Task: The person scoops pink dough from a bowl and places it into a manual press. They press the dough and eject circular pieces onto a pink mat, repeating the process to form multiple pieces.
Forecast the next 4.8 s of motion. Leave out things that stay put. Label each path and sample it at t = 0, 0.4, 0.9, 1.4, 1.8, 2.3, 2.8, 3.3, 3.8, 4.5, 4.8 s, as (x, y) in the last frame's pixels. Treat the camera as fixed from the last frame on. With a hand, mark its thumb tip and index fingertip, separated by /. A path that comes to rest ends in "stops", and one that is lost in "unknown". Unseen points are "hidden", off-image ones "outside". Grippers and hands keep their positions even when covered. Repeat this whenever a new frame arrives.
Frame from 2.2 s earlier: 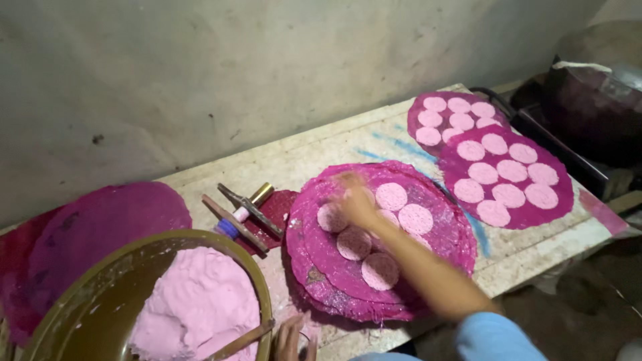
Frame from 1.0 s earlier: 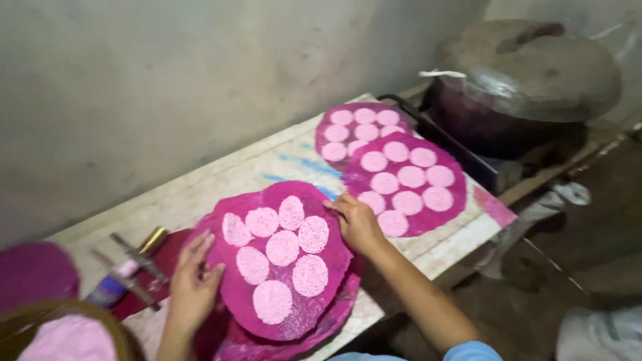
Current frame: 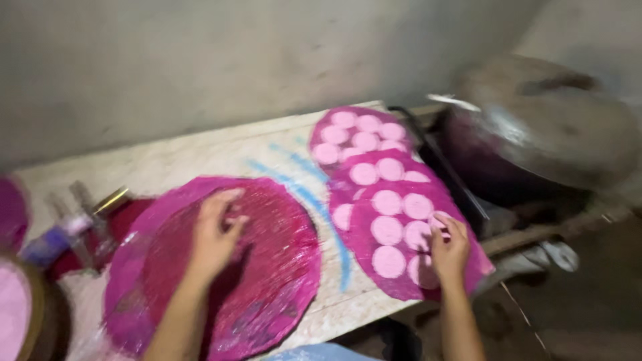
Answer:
magenta mesh mat with eight dough discs: (411, 239) (343, 249) stops
wooden dough press with brass nozzle: (82, 223) (82, 223) (65, 233) (74, 182) (131, 231) (114, 271) (114, 274) (104, 274) (123, 263) (129, 251) (196, 233)
white plastic ring mold: outside outside outside (133, 335) (136, 298) (136, 298) (136, 298) (136, 298) (136, 298) (136, 298) (141, 295)
left hand: (244, 219)/(240, 194) outside outside (91, 343)/(84, 341) (51, 263)/(84, 240) outside/(26, 259) (24, 276)/(45, 270) outside/(26, 266) (27, 256)/(50, 256) (116, 294)/(100, 261) (152, 317)/(122, 270)
right hand: (436, 229)/(437, 216) (199, 234)/(188, 224) (78, 250)/(88, 226) (79, 190)/(85, 206) (151, 264)/(154, 267) (148, 252)/(191, 284) (130, 266)/(181, 288) (125, 273)/(160, 280) (143, 261)/(178, 269) (156, 276)/(167, 271) (207, 274)/(207, 267)

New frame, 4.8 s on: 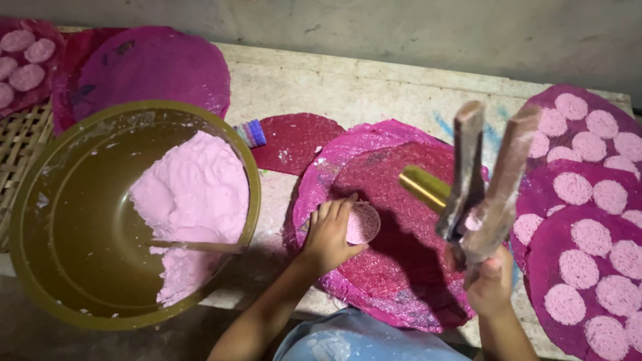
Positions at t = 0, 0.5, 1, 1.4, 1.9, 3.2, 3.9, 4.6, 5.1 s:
wooden dough press with brass nozzle: (473, 206) (494, 214) (513, 220) (485, 214) (387, 323) (6, 257) (19, 242) (103, 222) (86, 234)
white plastic ring mold: (359, 223) (360, 222) (378, 192) (363, 168) stops
wooden spatula: (199, 246) (199, 246) (199, 246) (199, 246) (199, 246) (177, 198) (174, 246) (127, 214) (88, 236)
left hand: (365, 248)/(352, 194) (367, 248)/(357, 198) (381, 219)/(373, 165) (411, 236)/(422, 176) (366, 356)/(376, 336) (41, 249)/outside (49, 241)/outside (116, 241)/(96, 209) (96, 251)/(70, 214)
right hand: (501, 264)/(456, 239) (517, 276)/(472, 250) (531, 283)/(487, 253) (490, 293)/(473, 260) (434, 325)/(445, 299) (189, 206)/(185, 196) (184, 265)/(185, 251) (152, 215)/(146, 212) (134, 244)/(108, 229)

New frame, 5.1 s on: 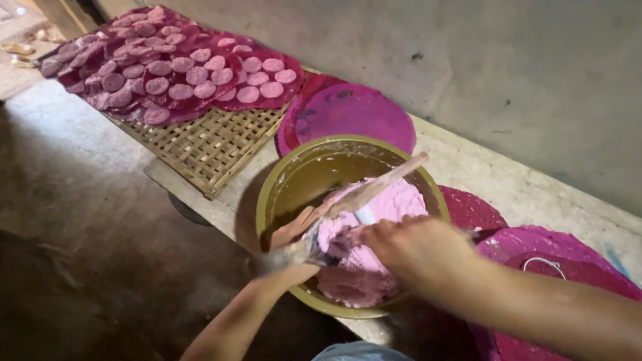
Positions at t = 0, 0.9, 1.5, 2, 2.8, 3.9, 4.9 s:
wooden dough press with brass nozzle: (331, 231) (317, 223) (310, 191) (297, 175) outside outside (564, 358)
wooden spatula: (356, 236) (358, 235) (375, 224) (375, 254) (350, 282) stops
stack of round red and magenta mesh mats: (552, 296) (552, 296) (552, 296) (552, 296) (552, 296) (544, 343) (589, 328)
left hand: (330, 247)/(329, 211) (317, 230)/(318, 199) (321, 211)/(307, 186) (310, 207)/(311, 195) outside (469, 355)/(445, 303) (525, 250)/(571, 261)
right hand: (394, 258)/(374, 237) (386, 249)/(373, 233) (384, 242)/(377, 226) (393, 267)/(377, 246) outside outside outside

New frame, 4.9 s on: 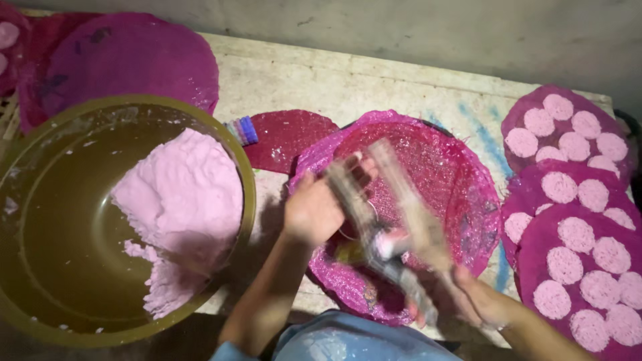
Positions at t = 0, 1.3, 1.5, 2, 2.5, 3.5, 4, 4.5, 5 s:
wooden dough press with brass nozzle: (393, 236) (371, 188) (359, 187) (375, 187) (362, 182) (481, 203) (375, 162) (374, 162) (358, 158)
white plastic ring mold: (359, 219) (359, 219) (359, 219) (359, 219) (359, 219) (361, 174) (359, 179) stops
left hand: (308, 170)/(359, 158) (293, 145)/(305, 141) (276, 137)/(292, 137) (292, 146)/(309, 142) (284, 125)/(306, 123) (370, 192)/(359, 138) (289, 111)/(313, 120) (306, 124)/(318, 131) (290, 112)/(303, 122)
right hand: (455, 268)/(414, 263) (401, 200)/(423, 233) (391, 203)/(404, 226) (403, 201)/(423, 235) (398, 203)/(397, 217) (513, 252)/(470, 215) (407, 164)/(422, 199) (400, 165)/(418, 188) (386, 168)/(390, 175)

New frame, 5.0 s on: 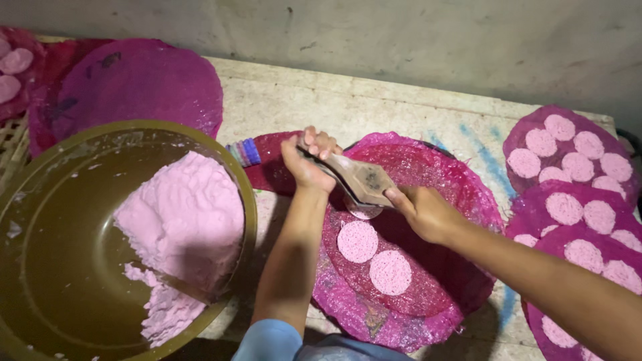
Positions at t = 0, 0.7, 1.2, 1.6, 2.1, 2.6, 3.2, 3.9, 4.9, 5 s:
wooden dough press with brass nozzle: (361, 180) (375, 172) (400, 154) (485, 201) (543, 245) (555, 251) outside (93, 343) (141, 285) (138, 284)
white plastic ring mold: (363, 201) (363, 201) (363, 201) (370, 198) (373, 195) (412, 163) (388, 167) stops
left hand: (296, 136)/(308, 146) (307, 126)/(323, 137) (347, 188)/(353, 170) (353, 211)/(363, 191) (383, 217)/(367, 170) (433, 191)/(415, 132) outside outside/(115, 357) (142, 332)/(150, 320) (139, 328)/(146, 318)
right hand: (389, 191)/(394, 198) (405, 183)/(411, 191) (428, 178)/(420, 192) (502, 241)/(459, 245) (549, 290)/(500, 279) (562, 300)/(513, 282) outside (179, 281)/(171, 274) (149, 298)/(140, 295) (182, 252)/(172, 259)

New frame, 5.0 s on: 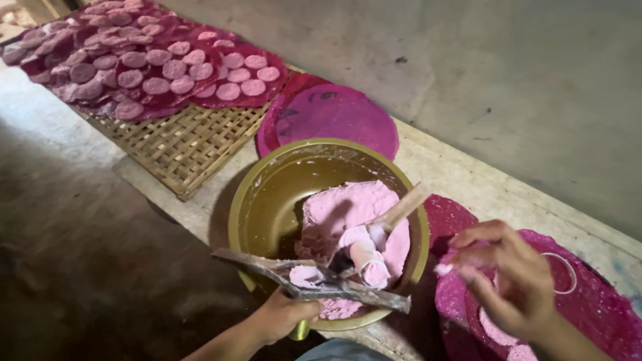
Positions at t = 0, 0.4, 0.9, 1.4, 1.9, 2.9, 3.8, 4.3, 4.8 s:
wooden dough press with brass nozzle: (329, 271) (332, 264) (311, 256) (275, 238) (268, 241) (264, 237) (310, 255) (309, 253) (309, 244)
wooden spatula: (354, 288) (354, 288) (354, 288) (354, 288) (335, 265) (337, 282) hidden hidden (345, 248)
left hand: (320, 307)/(323, 301) (330, 296)/(336, 275) (309, 291)/(313, 272) (287, 261)/(282, 244) (285, 260)/(275, 238) (285, 257)/(265, 229) (322, 261)/(327, 235) (306, 259)/(313, 229) (319, 254)/(325, 231)
right hand: (464, 265)/(455, 266) (403, 276)/(404, 260) (394, 258)/(388, 243) (408, 218)/(400, 213) (347, 293)/(346, 271) (359, 304)/(355, 295) (359, 276)/(342, 254) (349, 281)/(339, 259) (387, 269)/(366, 246)

